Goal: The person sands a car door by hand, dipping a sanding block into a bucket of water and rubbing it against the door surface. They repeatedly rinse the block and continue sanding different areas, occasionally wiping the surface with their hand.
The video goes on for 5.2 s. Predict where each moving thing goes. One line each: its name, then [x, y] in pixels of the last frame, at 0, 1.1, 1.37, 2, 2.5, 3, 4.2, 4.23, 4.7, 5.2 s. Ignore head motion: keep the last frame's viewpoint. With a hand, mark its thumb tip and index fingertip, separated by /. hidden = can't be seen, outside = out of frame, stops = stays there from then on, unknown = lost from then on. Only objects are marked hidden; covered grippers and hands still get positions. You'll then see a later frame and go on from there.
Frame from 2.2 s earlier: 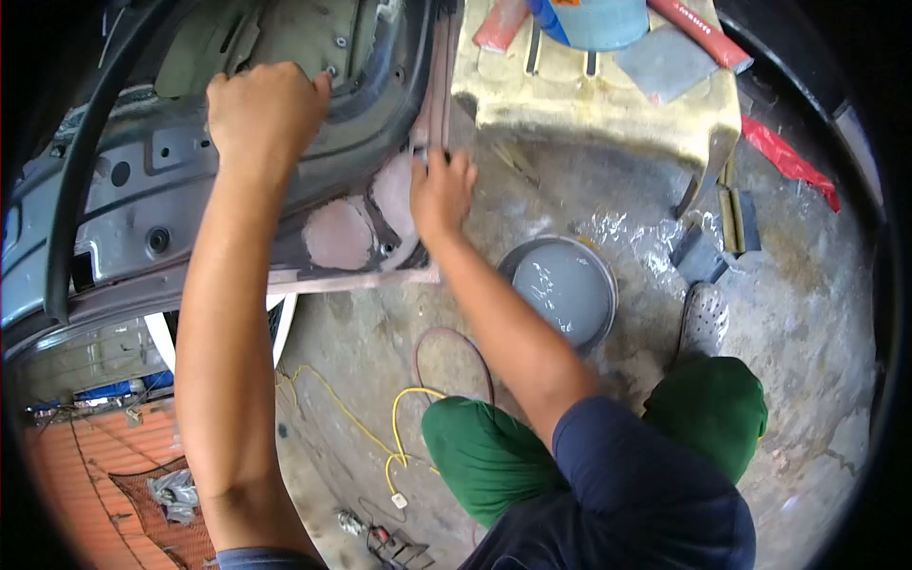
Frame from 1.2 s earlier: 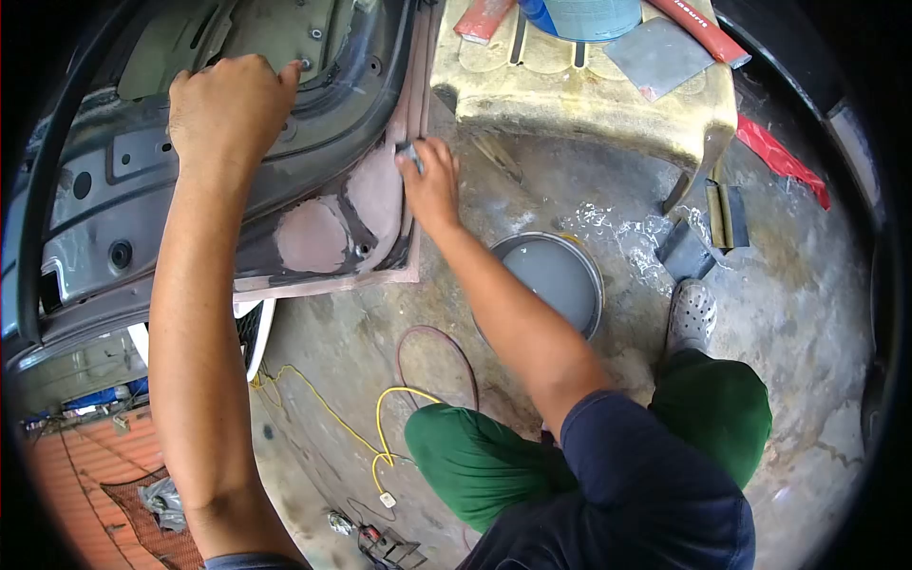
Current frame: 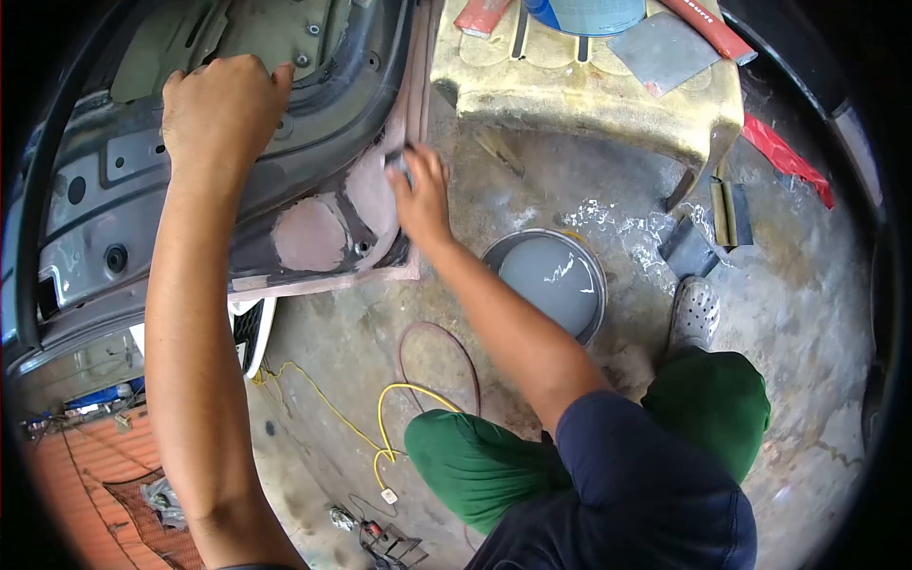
sanding block wrapped in sandpaper: [396, 161] [516, 187] [520, 186] [521, 182] [519, 185] [520, 185] [517, 196] [516, 205] [552, 295] [552, 311]
left hand: [288, 69]/[239, 96] [374, 106]/[371, 78] [547, 328]/[538, 317] [391, 262]/[380, 207] [456, 197]/[443, 139] [441, 292]/[435, 238] [512, 329]/[513, 319] [513, 329]/[514, 317] [509, 322]/[508, 308] [515, 313]/[515, 310]
right hand: [389, 172]/[401, 153] [532, 158]/[543, 158] [535, 156]/[544, 160] [532, 155]/[547, 155] [530, 160]/[549, 154] [530, 159]/[550, 155] [525, 167]/[529, 164] [522, 175]/[524, 171] [520, 278]/[546, 264] [535, 282]/[542, 283]

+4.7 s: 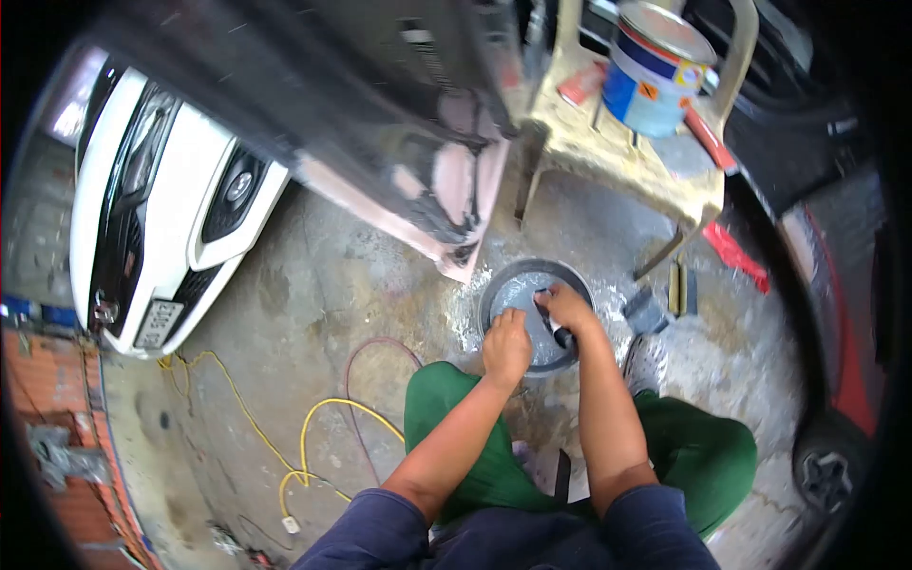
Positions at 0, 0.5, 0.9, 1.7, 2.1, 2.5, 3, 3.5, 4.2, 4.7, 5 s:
sanding block wrapped in sandpaper: [553, 318] [554, 329] [558, 328] [554, 321] [553, 319] [553, 314] [551, 314] [556, 304] [535, 319] [520, 349] [591, 307]
left hand: [521, 329]/[522, 317] [529, 321]/[526, 320] [523, 312]/[522, 310] [476, 281]/[501, 282] [459, 277]/[501, 281] [460, 281]/[497, 284] [517, 333]/[518, 321] [529, 350]/[532, 344] [632, 109]/[630, 86] [514, 67]/[484, 53] [560, 74]/[503, 87]
right hand: [533, 296]/[549, 293] [548, 299]/[548, 305] [548, 310]/[562, 312] [543, 313]/[563, 306] [546, 313]/[568, 303] [545, 314]/[563, 304] [545, 313]/[561, 303] [554, 291]/[560, 292] [537, 302]/[542, 308] [539, 315]/[529, 327] [598, 287]/[595, 295]

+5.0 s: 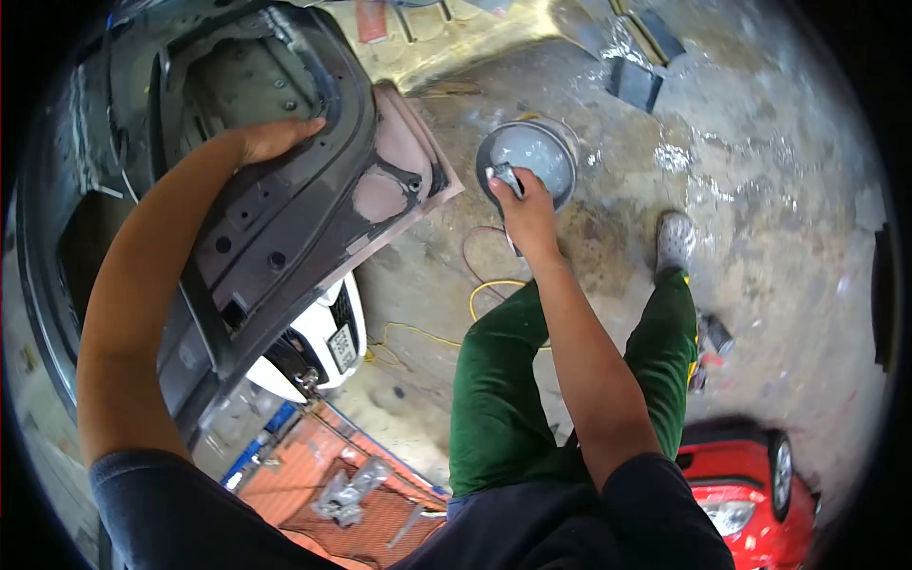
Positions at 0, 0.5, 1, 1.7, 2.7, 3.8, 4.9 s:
sanding block wrapped in sandpaper: [506, 192] [359, 272] [337, 281] [327, 289] [330, 287] [338, 286] [353, 271]
right hand: [495, 183]/[509, 174] [351, 291]/[357, 272] [334, 297]/[340, 284] [329, 298]/[331, 283] [334, 295]/[335, 278] [333, 303]/[334, 287] [349, 288]/[353, 274]

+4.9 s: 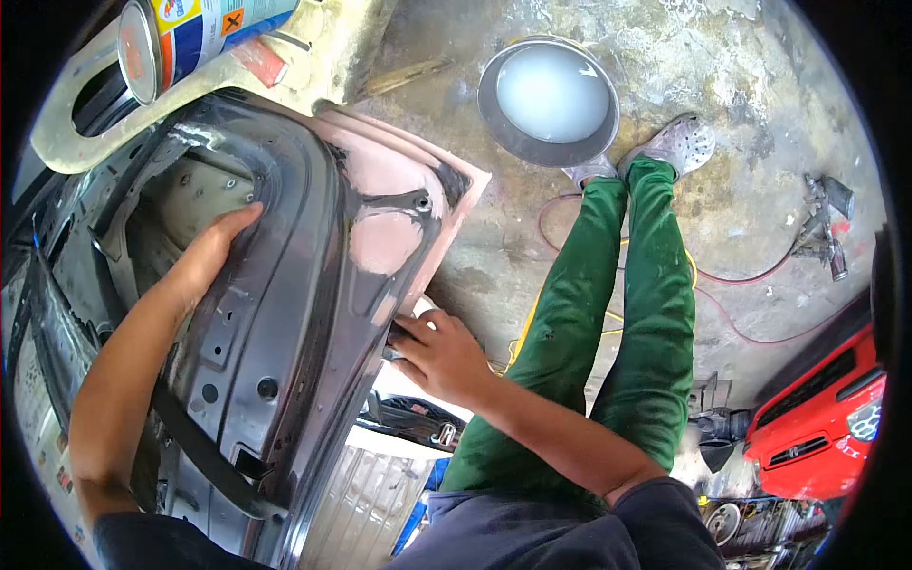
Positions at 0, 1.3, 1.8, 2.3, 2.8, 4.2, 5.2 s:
sanding block wrapped in sandpaper: [396, 341] [424, 285] [424, 275] [450, 252] [454, 237] [444, 257] [663, 221]
left hand: [257, 200]/[277, 221] [253, 196]/[271, 215] [248, 206]/[260, 220] [258, 205]/[280, 229] [256, 205]/[274, 225] [255, 206]/[264, 226] [277, 199]/[249, 213]
right hand: [401, 363]/[397, 344] [431, 295]/[430, 281] [429, 297]/[428, 281] [441, 278]/[444, 257] [451, 253]/[454, 235] [440, 276]/[442, 267] [657, 214]/[662, 204]

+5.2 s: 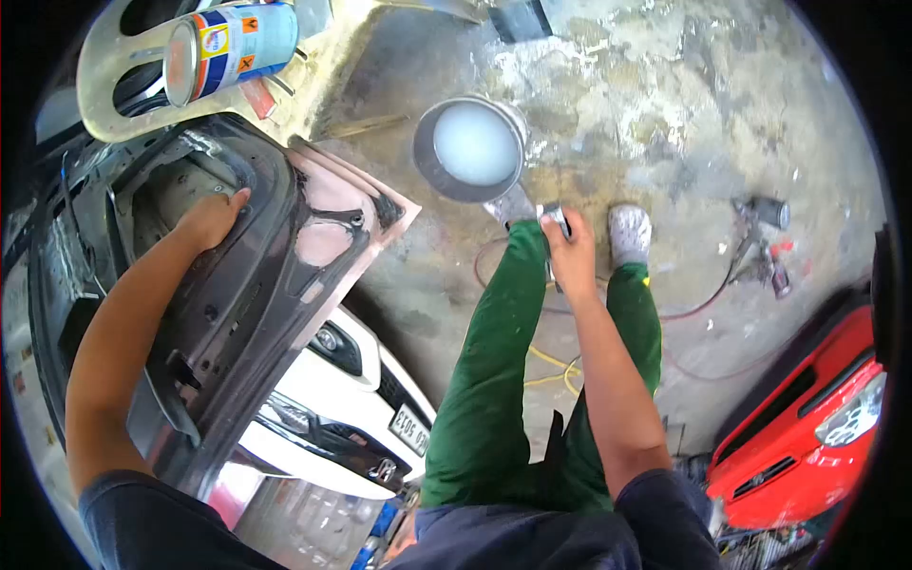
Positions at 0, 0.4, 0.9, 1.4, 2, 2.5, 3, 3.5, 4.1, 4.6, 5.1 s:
sanding block wrapped in sandpaper: [553, 235] [538, 188] [454, 150] [449, 150] [477, 147] [473, 146] [476, 145] [481, 139] [488, 145] [430, 211] [403, 247]
left hand: [252, 195]/[230, 208] [331, 131]/[314, 123] [509, 161]/[507, 162] [335, 326]/[328, 324] [400, 298]/[360, 276] [426, 245]/[389, 232] [478, 196]/[471, 185] [478, 178]/[476, 177] [462, 184]/[465, 175] [245, 217]/[227, 213] [212, 223]/[201, 225]
right hand: [545, 228]/[552, 221] [521, 161]/[525, 157] [420, 151]/[425, 125] [426, 162]/[428, 151] [448, 160]/[456, 157] [441, 156]/[449, 148] [446, 157]/[454, 149] [455, 151]/[466, 134] [473, 147]/[476, 143] [399, 207]/[406, 193] [382, 249]/[386, 227]

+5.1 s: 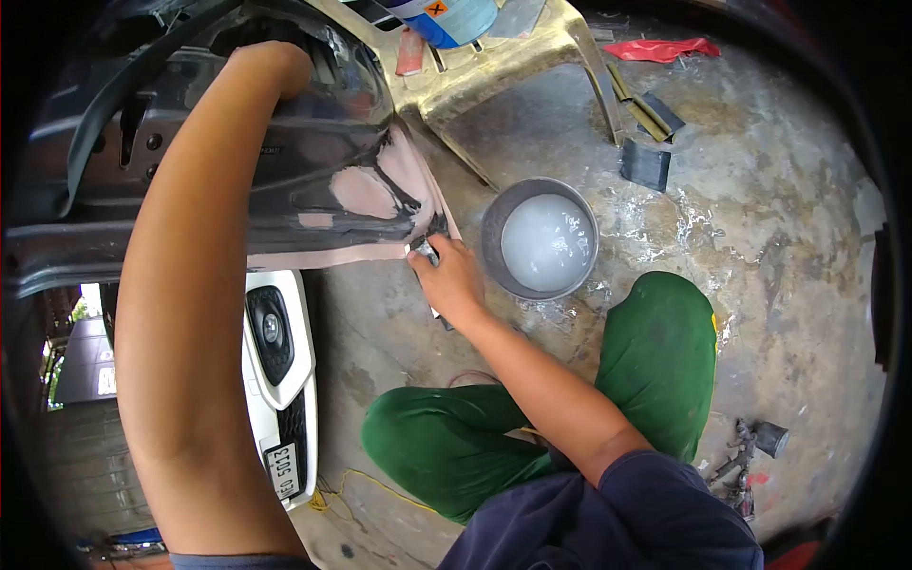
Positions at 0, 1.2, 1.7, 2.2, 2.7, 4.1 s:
sanding block wrapped in sandpaper: [429, 274] [461, 276] [440, 276] stops
left hand: [293, 80]/[281, 80] [312, 81]/[290, 67] [314, 83]/[293, 66] [307, 82]/[297, 64] [314, 85]/[296, 66] [294, 77]/[284, 62]
right hand: [409, 256]/[427, 242] [451, 243]/[453, 250] [424, 253]/[436, 248] [425, 257]/[439, 253] [422, 258]/[439, 250] [418, 257]/[428, 253]

